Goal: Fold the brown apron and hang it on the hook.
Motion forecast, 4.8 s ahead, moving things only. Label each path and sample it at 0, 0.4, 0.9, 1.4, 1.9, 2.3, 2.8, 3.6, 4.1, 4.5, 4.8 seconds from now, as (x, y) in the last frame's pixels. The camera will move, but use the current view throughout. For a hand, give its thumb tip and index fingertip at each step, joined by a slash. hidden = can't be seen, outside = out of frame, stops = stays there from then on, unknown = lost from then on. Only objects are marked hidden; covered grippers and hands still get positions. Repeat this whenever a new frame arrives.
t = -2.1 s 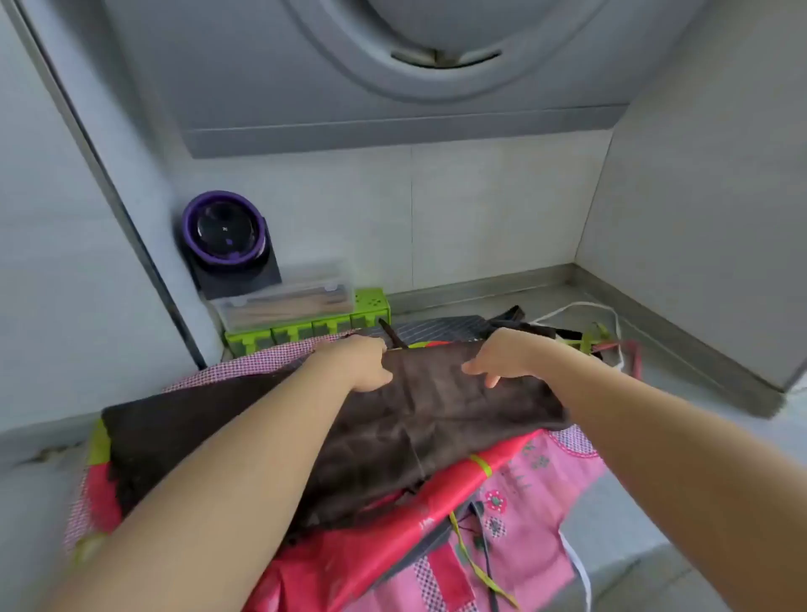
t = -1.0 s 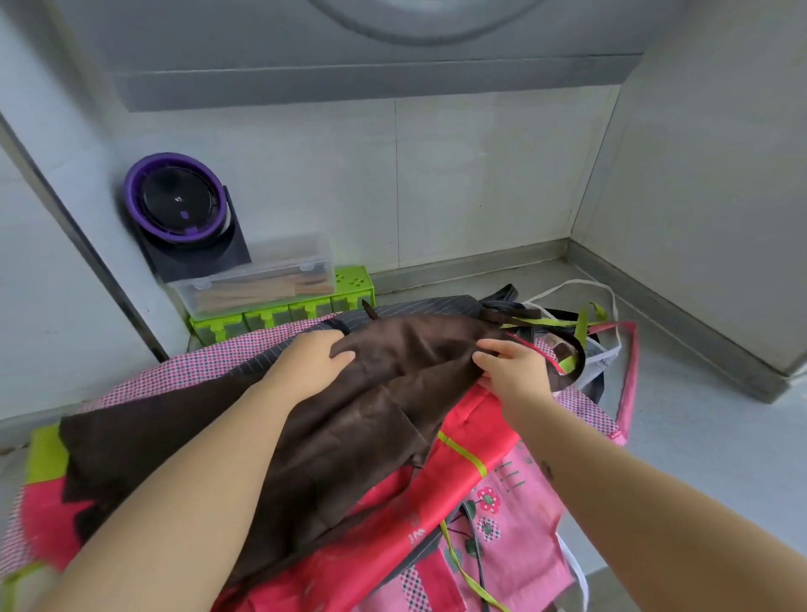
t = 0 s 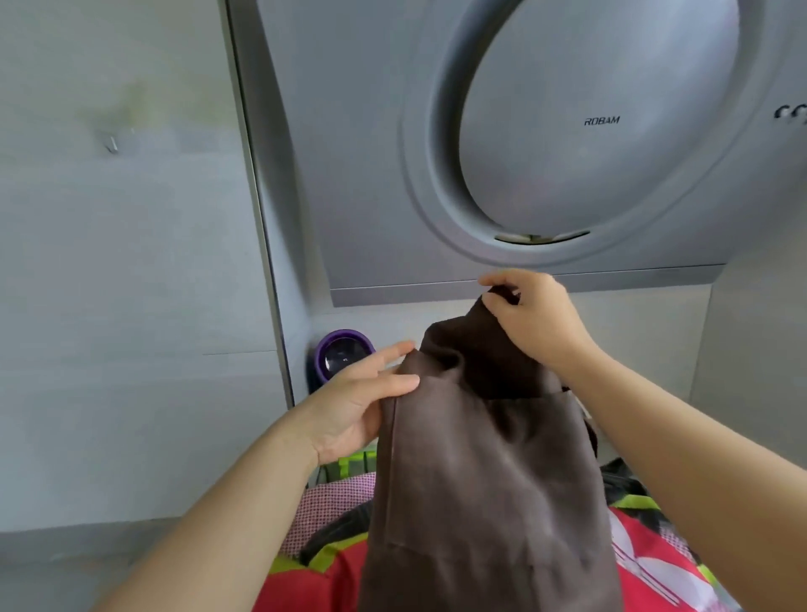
brown apron: (485, 486) (430, 492) (416, 452) outside outside outside (445, 413) (430, 437) (469, 467) (485, 479) (454, 473)
left hand: (420, 384)/(425, 342) (363, 358)/(360, 345) (351, 310)/(312, 332) (329, 538)/(315, 550) outside/(338, 602) outside (309, 298)/(305, 315) (316, 200)/(304, 224) (326, 278)/(279, 303) (348, 326)/(332, 335) (329, 358)/(298, 367)
right hand: (491, 291)/(479, 276) (512, 416)/(484, 361) (497, 334)/(551, 324) (441, 585)/(449, 540) outside/(494, 600) (512, 555)/(511, 558) (563, 338)/(562, 342) (605, 297)/(599, 310) (578, 329)/(589, 314) (597, 388)/(620, 382) (572, 395)/(604, 382)

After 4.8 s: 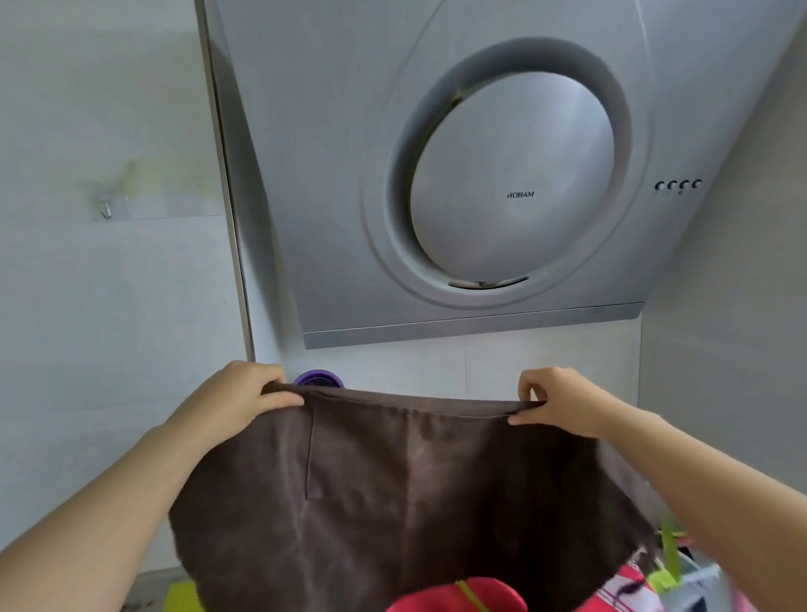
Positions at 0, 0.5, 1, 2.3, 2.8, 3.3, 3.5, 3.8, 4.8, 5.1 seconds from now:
brown apron: (410, 492) (392, 495) (388, 476) (474, 487) (498, 483) (454, 422) (458, 424) (457, 598) outside outside
left hand: (299, 395)/(272, 404) (275, 399)/(259, 412) (269, 361)/(263, 377) (250, 403)/(245, 418) (164, 378)/(187, 339) (255, 355)/(263, 348) (239, 430)/(252, 387) outside outside outside
right hand: (509, 418)/(532, 405) (513, 391)/(541, 397) (521, 349)/(515, 355) (626, 348)/(599, 321) (714, 335)/(690, 301) (598, 338)/(578, 324) (628, 390)/(606, 366) outside/(615, 590) outside outside

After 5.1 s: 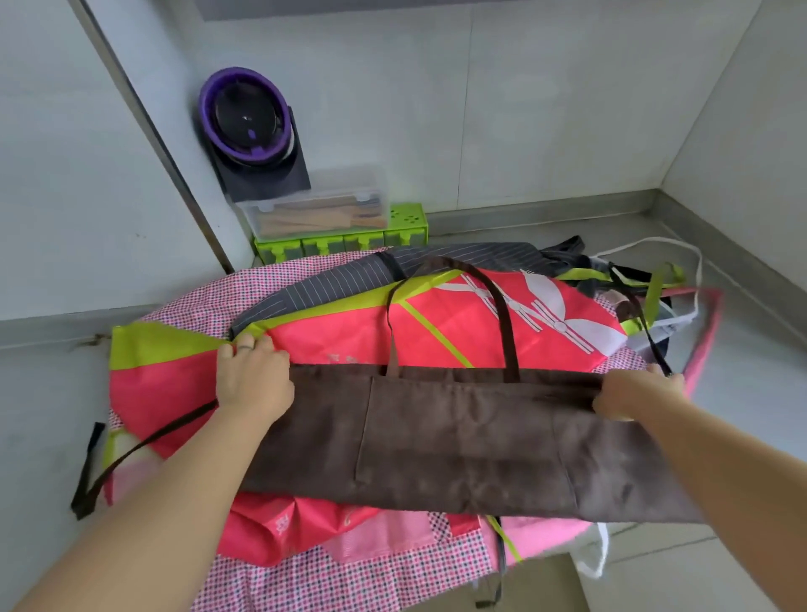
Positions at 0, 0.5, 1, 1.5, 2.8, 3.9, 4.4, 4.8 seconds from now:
brown apron: (460, 442) (437, 437) (412, 440) (416, 444) (405, 445) (418, 448) (430, 453) (428, 452)
left hand: (287, 370)/(283, 356) (306, 369)/(300, 371) (219, 399)/(232, 376) (397, 448)/(388, 417) (302, 429)/(282, 391) (352, 439)/(345, 421) (364, 424)/(344, 432) (346, 416)/(323, 427)
right hand: (604, 403)/(609, 393) (519, 372)/(527, 374) (482, 368)/(482, 360) (493, 368)/(517, 373) (410, 469)/(415, 404) (499, 421)/(493, 413) (482, 422)/(496, 440) (489, 417)/(500, 416)

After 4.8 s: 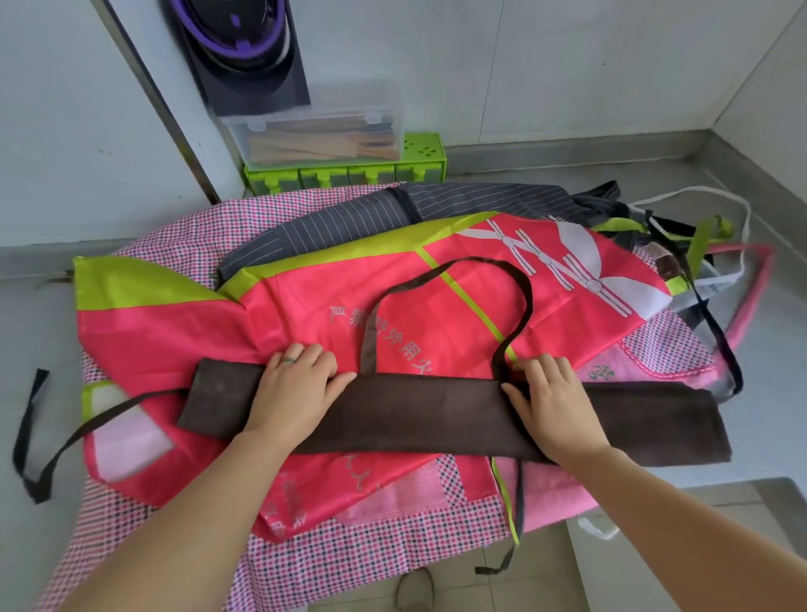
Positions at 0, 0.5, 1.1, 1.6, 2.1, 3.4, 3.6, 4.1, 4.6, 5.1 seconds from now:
brown apron: (441, 414) (414, 417) (416, 411) (414, 402) (397, 393) (426, 393) (423, 394) (425, 394) (436, 397) (427, 380)
left hand: (351, 372)/(325, 383) (323, 375)/(314, 373) (385, 457)/(399, 419) (320, 422)/(338, 405) (255, 384)/(234, 406) (417, 381)/(405, 389) (417, 380)/(406, 388) (417, 383)/(401, 392) (429, 380)/(418, 386) (420, 340)/(422, 371)
right hand: (510, 379)/(521, 377) (484, 369)/(492, 376) (459, 462)/(436, 435) (487, 405)/(463, 394) (492, 374)/(480, 363) (574, 381)/(555, 381) (573, 378)/(569, 383) (568, 358)/(584, 382) (532, 345)/(534, 348) (426, 351)/(447, 381)

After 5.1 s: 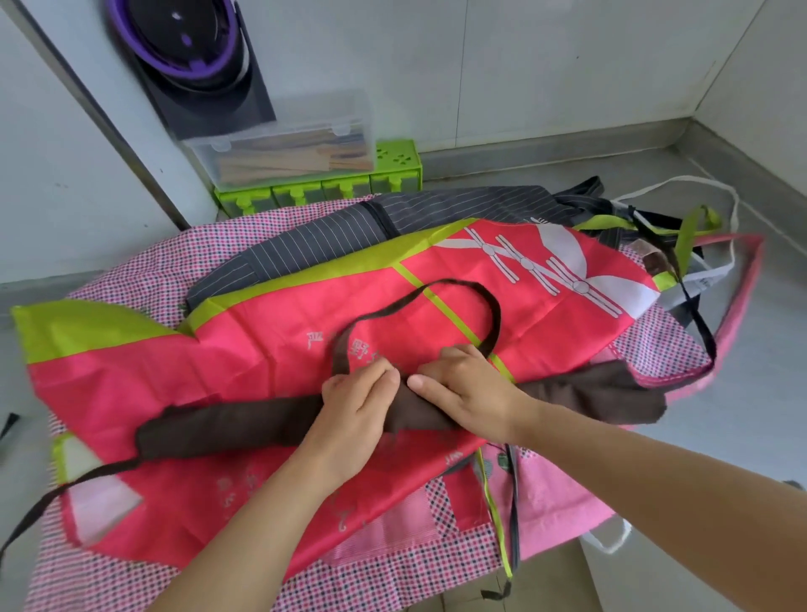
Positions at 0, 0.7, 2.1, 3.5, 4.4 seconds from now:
brown apron: (406, 406) outside outside (214, 129) (285, 124)
right hand: (402, 376)/(429, 405) outside unknown

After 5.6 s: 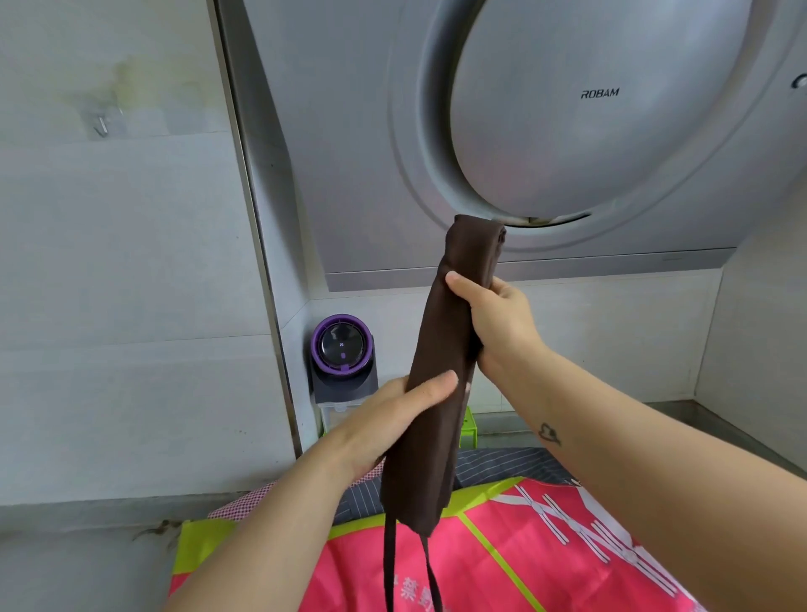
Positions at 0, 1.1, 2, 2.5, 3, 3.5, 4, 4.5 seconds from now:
brown apron: (441, 366) (451, 368) (434, 425) (443, 425) (470, 375) (456, 413) (452, 376) (399, 348)
left hand: (470, 383)/(467, 393) (437, 353)/(449, 368) (427, 399)/(432, 406) (442, 409)/(442, 400) (445, 442)/(463, 430) (405, 377)/(467, 405) (440, 381)/(449, 377) (407, 353)/(418, 360)
right hand: (446, 277)/(444, 279) (455, 281)/(451, 291) (461, 358)/(474, 389) (431, 377)/(425, 384) (468, 351)/(457, 349) (478, 376)/(439, 348) (471, 353)/(457, 344) (426, 369)/(410, 388)

